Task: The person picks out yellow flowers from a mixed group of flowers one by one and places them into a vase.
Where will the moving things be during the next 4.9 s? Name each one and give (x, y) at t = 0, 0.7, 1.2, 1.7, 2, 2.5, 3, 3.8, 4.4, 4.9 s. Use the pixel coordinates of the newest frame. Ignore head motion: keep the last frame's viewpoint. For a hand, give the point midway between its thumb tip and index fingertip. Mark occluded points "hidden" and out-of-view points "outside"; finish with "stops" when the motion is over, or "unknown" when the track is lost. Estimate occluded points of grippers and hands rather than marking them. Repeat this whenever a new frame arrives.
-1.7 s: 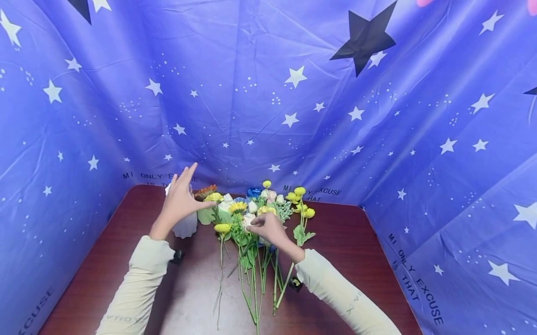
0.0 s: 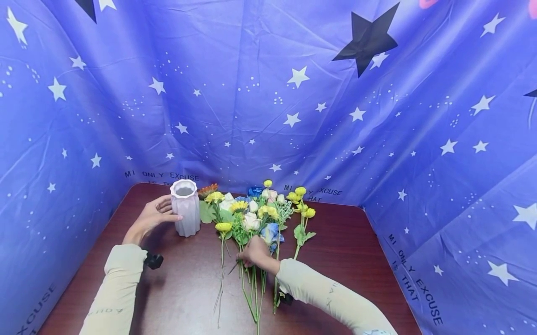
yellow sunflower with leafy stem: (239, 207) (239, 207) (239, 206) (239, 204) (238, 201) (238, 202) (237, 201) (234, 182) (229, 156) (228, 131)
left hand: (184, 208) (189, 209) (188, 209) (187, 213) (188, 215) stops
right hand: (245, 259) (246, 260) (245, 256) (245, 248) (247, 239) (249, 233) (247, 231) (250, 214) (249, 200) (247, 181)

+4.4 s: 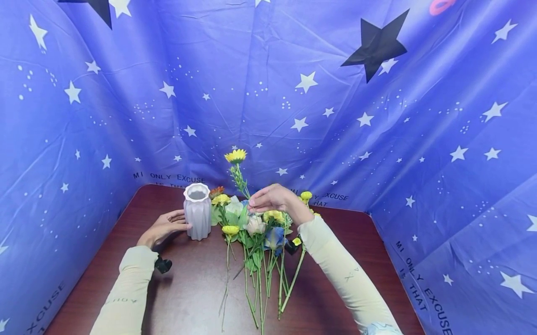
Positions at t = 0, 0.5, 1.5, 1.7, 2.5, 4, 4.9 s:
white ribbed vase: (197, 213) (197, 213) (200, 215) (200, 215) (209, 220) (217, 225) (217, 226)
yellow sunflower with leafy stem: (236, 159) (236, 134) (248, 114) (248, 113) (240, 120) (218, 146) (200, 158)
left hand: (195, 220) (195, 219) (197, 220) (198, 220) (207, 225) (214, 229) (214, 230)
right hand: (255, 203) (254, 184) (242, 166) (240, 165) (233, 172) (221, 198) (217, 204)

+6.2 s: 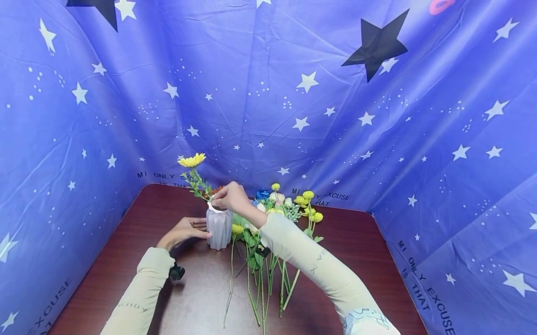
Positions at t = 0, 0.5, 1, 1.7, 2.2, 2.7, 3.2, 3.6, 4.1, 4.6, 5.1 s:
yellow sunflower with leafy stem: (192, 163) (198, 161) (202, 166) (194, 177) (195, 177) (205, 186) (222, 197) stops
right hand: (218, 203) (219, 202) (221, 206) (220, 205) (222, 204) (226, 201) (233, 197) (245, 196) (261, 203) (270, 219) (275, 230)

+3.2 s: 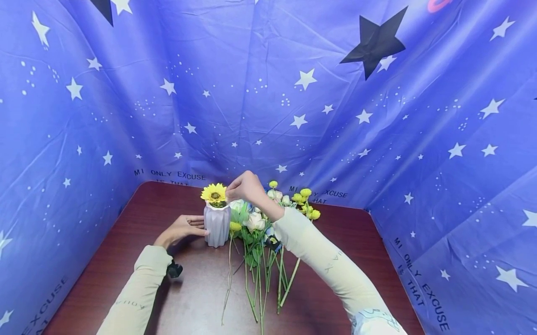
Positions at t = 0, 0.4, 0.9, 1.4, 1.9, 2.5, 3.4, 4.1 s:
right hand: (231, 195) (242, 193) (259, 200) (268, 217) (273, 228) (268, 239) stops

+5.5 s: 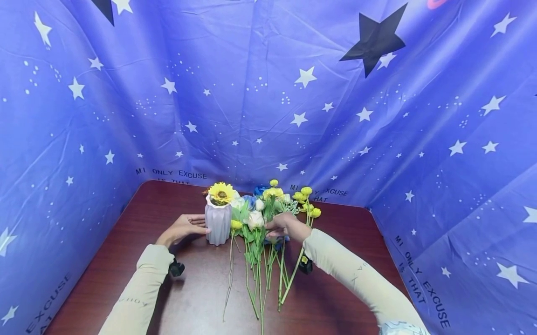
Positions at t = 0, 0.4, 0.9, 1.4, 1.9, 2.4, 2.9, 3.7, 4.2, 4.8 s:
yellow carnation: (273, 195) (272, 192) (273, 188) (269, 183) (265, 182) (260, 179) (264, 169) (263, 143) (265, 131) (261, 127)
right hand: (272, 228) (274, 224) (272, 217) (273, 211) (276, 221) (275, 220) (274, 210) (267, 184) (257, 173) (250, 171)

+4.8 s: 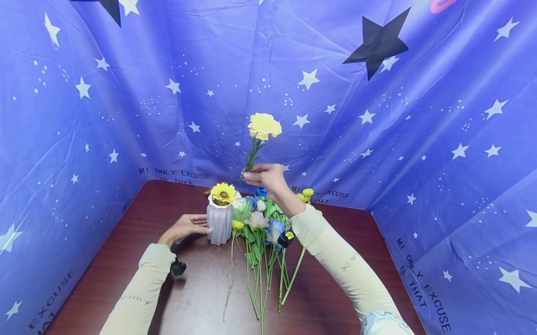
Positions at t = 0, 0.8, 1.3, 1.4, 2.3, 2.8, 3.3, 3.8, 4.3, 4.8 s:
yellow carnation: (263, 128) (244, 145) (231, 152) (229, 153) (228, 151) (224, 151) (222, 152) (225, 157) (228, 160) (230, 160)
right hand: (253, 172) (241, 185) (236, 191) (236, 193) (235, 198) (235, 193) (234, 188) (235, 193) (235, 196) (239, 195)

